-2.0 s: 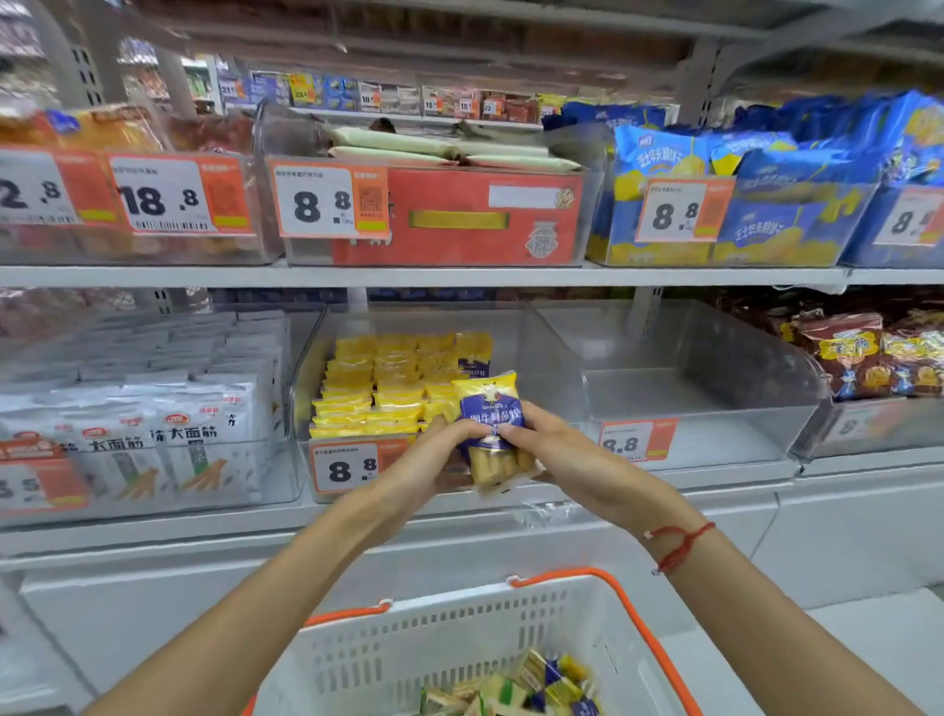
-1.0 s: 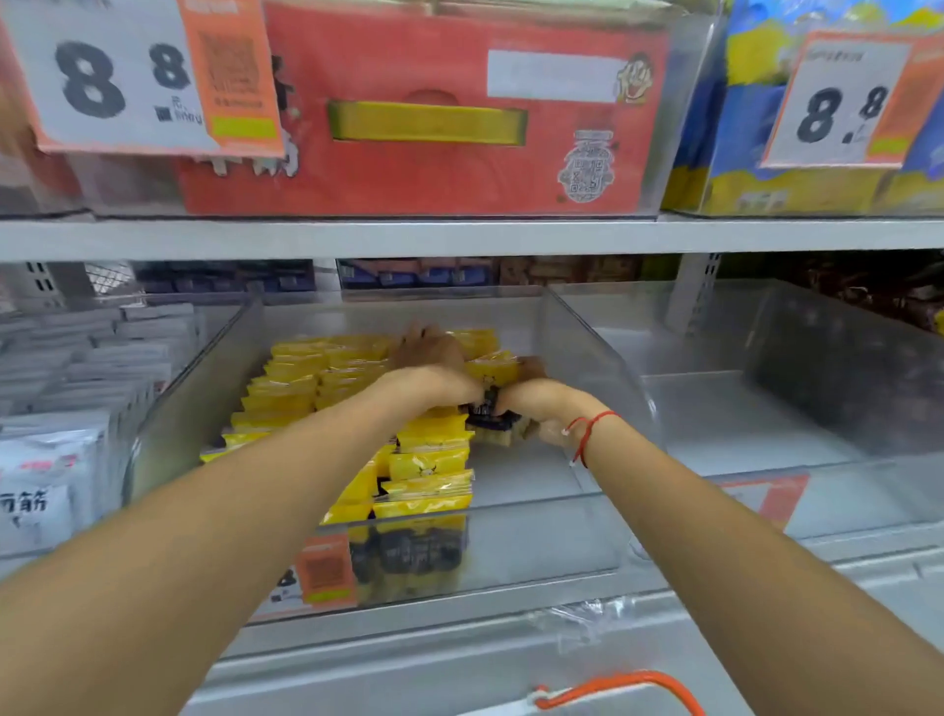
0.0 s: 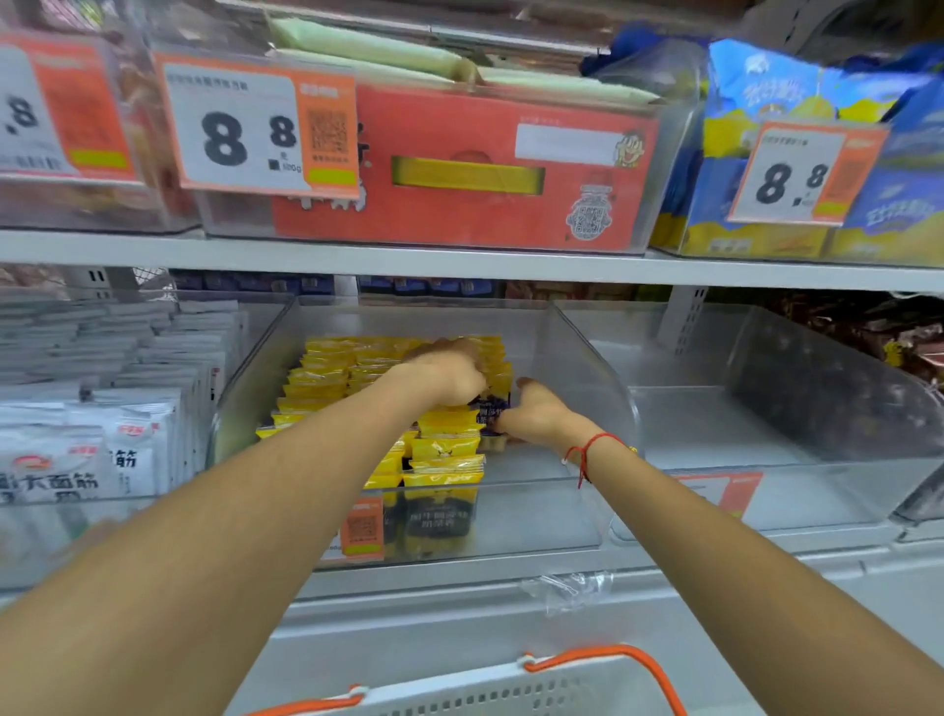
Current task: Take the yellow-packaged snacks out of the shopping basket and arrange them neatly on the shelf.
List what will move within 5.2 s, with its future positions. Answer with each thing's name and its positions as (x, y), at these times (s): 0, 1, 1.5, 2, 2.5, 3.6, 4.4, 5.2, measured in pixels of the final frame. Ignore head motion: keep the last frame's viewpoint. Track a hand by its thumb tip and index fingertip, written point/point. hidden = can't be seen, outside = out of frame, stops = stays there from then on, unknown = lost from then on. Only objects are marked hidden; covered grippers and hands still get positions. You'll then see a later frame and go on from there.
left hand: (476, 373)/(473, 378) outside outside outside outside outside outside outside
right hand: (499, 424)/(511, 400) outside outside outside outside outside outside outside

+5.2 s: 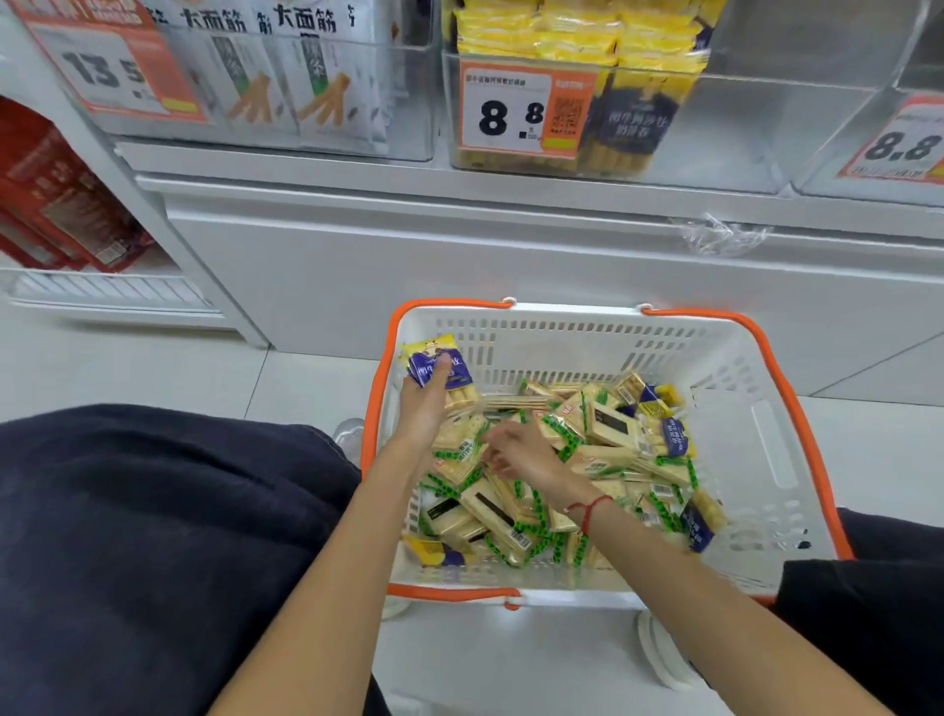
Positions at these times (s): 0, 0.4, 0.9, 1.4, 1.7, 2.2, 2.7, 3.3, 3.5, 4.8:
yellow and blue snack pack: (440, 371) (443, 374) (449, 351) (517, 380) (551, 390) (547, 410) (547, 400) (629, 278) (690, 174) (689, 81)
yellow and blue snack pack: (443, 369) (445, 371) (451, 349) (522, 380) (556, 389) (549, 408) (550, 399) (634, 277) (692, 172) (688, 85)
yellow and blue snack pack: (441, 552) (439, 555) (529, 436) (572, 369) (563, 389) (553, 407) (553, 398) (641, 275) (703, 167) (689, 87)
yellow and blue snack pack: (668, 437) (668, 437) (668, 437) (668, 437) (668, 437) (658, 435) (672, 402) (646, 272) (706, 163) (687, 92)
left hand: (449, 351)/(450, 359) (442, 365)/(451, 364) (442, 338)/(457, 340) (522, 371)/(545, 374) (558, 372)/(580, 379) (547, 393)/(561, 400) (551, 390)/(559, 394) (614, 230)/(653, 238) (711, 140)/(728, 150) (698, 66)/outside
right hand: (482, 433)/(473, 448) (416, 560)/(424, 538) (552, 391)/(525, 400) (574, 368)/(582, 361) (564, 381)/(568, 364) (669, 466)/(662, 421) (654, 377)/(673, 395) (647, 272)/(621, 260) (711, 142)/(682, 123) (684, 117)/(701, 95)

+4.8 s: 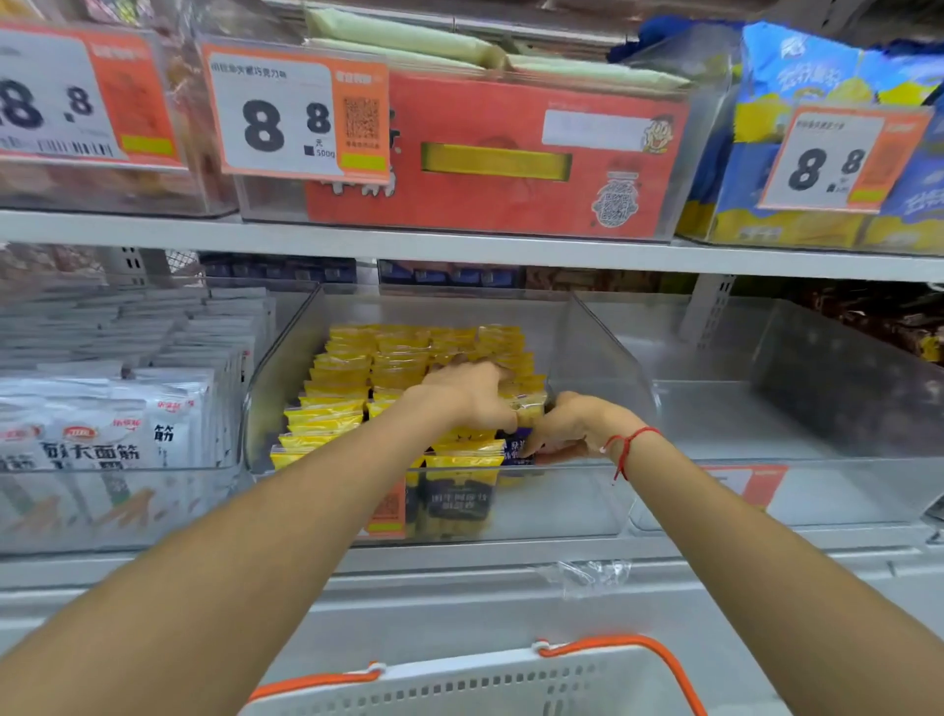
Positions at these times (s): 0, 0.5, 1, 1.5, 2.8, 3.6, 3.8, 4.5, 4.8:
left hand: (517, 424)/(513, 367) (517, 427)/(505, 371) (474, 398)/(512, 364) (491, 383)/(501, 396) (517, 408)/(509, 392) outside outside outside outside
right hand: (520, 457)/(530, 440) (529, 449)/(540, 427) (583, 429)/(569, 400) (535, 439)/(542, 415) (537, 436)/(545, 405) outside outside outside outside

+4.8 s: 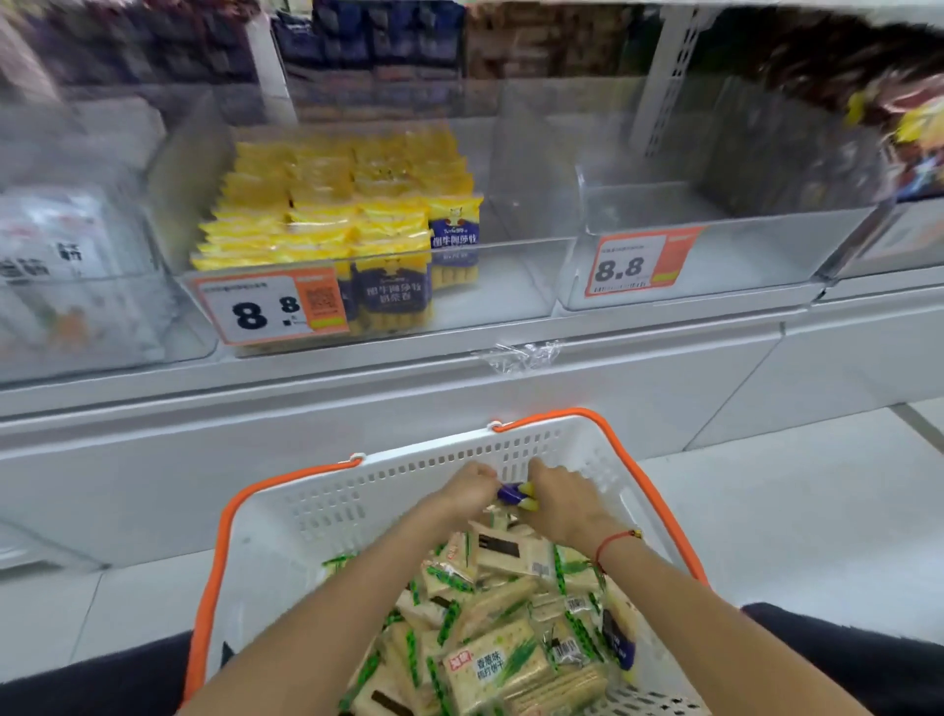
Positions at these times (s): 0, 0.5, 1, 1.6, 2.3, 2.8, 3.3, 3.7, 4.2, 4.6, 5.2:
yellow and blue snack pack: (510, 495) (425, 397) (418, 420) (403, 388) (417, 328) (460, 170) (465, 229) (457, 249) (453, 226) hidden hidden
yellow and blue snack pack: (522, 496) (443, 403) (433, 393) (485, 325) (476, 331) (465, 176) (465, 237) (458, 263) stops
yellow and blue snack pack: (618, 635) (618, 635) (618, 635) (618, 635) (618, 635) (618, 635) (618, 635) (618, 635) (618, 635) (618, 635) (604, 605)
left hand: (498, 483)/(508, 485) (403, 374)/(406, 377) (403, 365)/(371, 346) (386, 369)/(383, 342) (424, 352)/(453, 311) (453, 191)/(446, 163) (461, 218)/(442, 190) (442, 218)/(451, 207) (459, 250)/(474, 234) (521, 538)/(539, 535) (553, 669)/(568, 635)
right hand: (515, 499)/(527, 473) (428, 442)/(429, 380) (418, 382)/(442, 324) (495, 330)/(498, 333) (479, 320)/(473, 317) (476, 161)/(469, 125) (475, 233)/(495, 219) (461, 244)/(482, 220) (516, 268)/(507, 248) (603, 564)/(605, 569) (620, 621)/(604, 600)

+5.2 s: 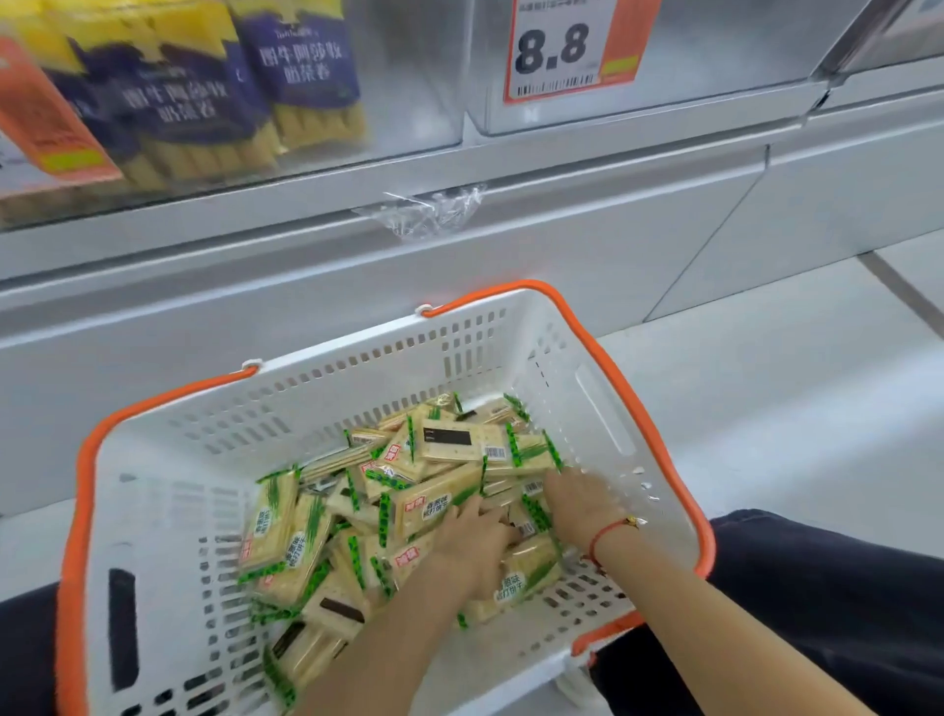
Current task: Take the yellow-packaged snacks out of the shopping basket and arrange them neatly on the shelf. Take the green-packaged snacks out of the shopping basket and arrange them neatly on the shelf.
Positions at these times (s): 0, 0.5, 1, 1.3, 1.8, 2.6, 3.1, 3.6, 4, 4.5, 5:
yellow and blue snack pack: (545, 509) (532, 480) (245, 104) outside (291, 51) (301, 76) stops
green-edged cracker pack: hidden hidden hidden hidden hidden (422, 513) (437, 487) (500, 462) (457, 418) (470, 298) (366, 243)
green-edged cracker pack: hidden hidden hidden hidden hidden (444, 455) (473, 441) (526, 440) (494, 386) (526, 211) (477, 157)
left hand: (502, 559)/(519, 524) (493, 504)/(490, 452) (229, 107)/(198, 93) outside outside (280, 466)/(292, 435) (405, 514)/(403, 442) (465, 481)/(486, 433) (454, 426)/(437, 412) (410, 291)/(421, 286) (346, 236)/(371, 247)
right hand: (572, 506)/(556, 486) (557, 461)/(526, 447) (329, 131)/(269, 49) outside outside (445, 417)/(432, 397) (488, 485)/(473, 423) (547, 496)/(543, 435) (504, 433)/(509, 421) (561, 285)/(530, 286) (537, 163)/(517, 169)

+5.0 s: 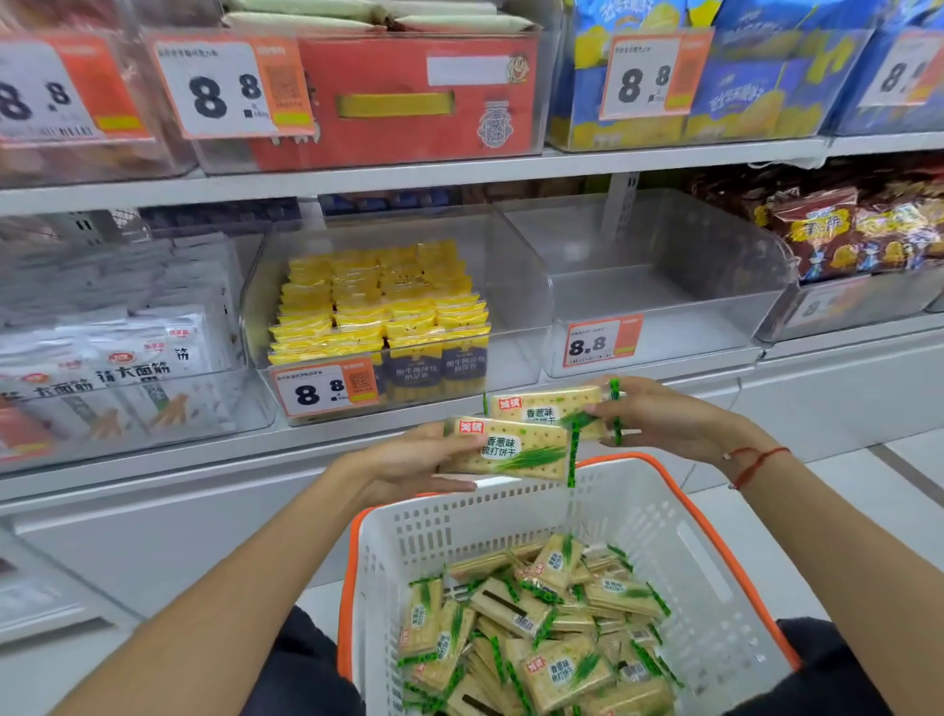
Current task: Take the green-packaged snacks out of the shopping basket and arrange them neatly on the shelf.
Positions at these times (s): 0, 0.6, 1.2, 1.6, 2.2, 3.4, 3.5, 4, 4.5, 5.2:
green-edged cracker pack: (509, 449) (544, 368) (610, 250) (546, 270) (536, 268) (568, 288) stops
green-edged cracker pack: (553, 409) (549, 364) (611, 246) (545, 266) (536, 265) hidden hidden (564, 285) stops
green-edged cracker pack: (479, 565) (479, 565) (479, 565) (479, 565) (479, 565) (479, 565) (479, 565) (479, 565) (499, 560) (483, 554)
left hand: (492, 441)/(499, 444) (525, 351)/(472, 306) (595, 246)/(562, 214) (521, 254)/(516, 235) (511, 279)/(520, 258) (584, 261)/(591, 264) (589, 285)/(598, 286) (527, 514)/(537, 518) (487, 574)/(488, 553) (480, 548)/(486, 556)
right hand: (581, 409)/(570, 408) (568, 375)/(560, 355) (633, 246)/(642, 233) (566, 262)/(573, 254) (554, 284)/(562, 256) (615, 294)/(611, 297) (619, 317)/(618, 318) (615, 538)/(606, 543) (581, 569)/(554, 523) (566, 579)/(572, 534)

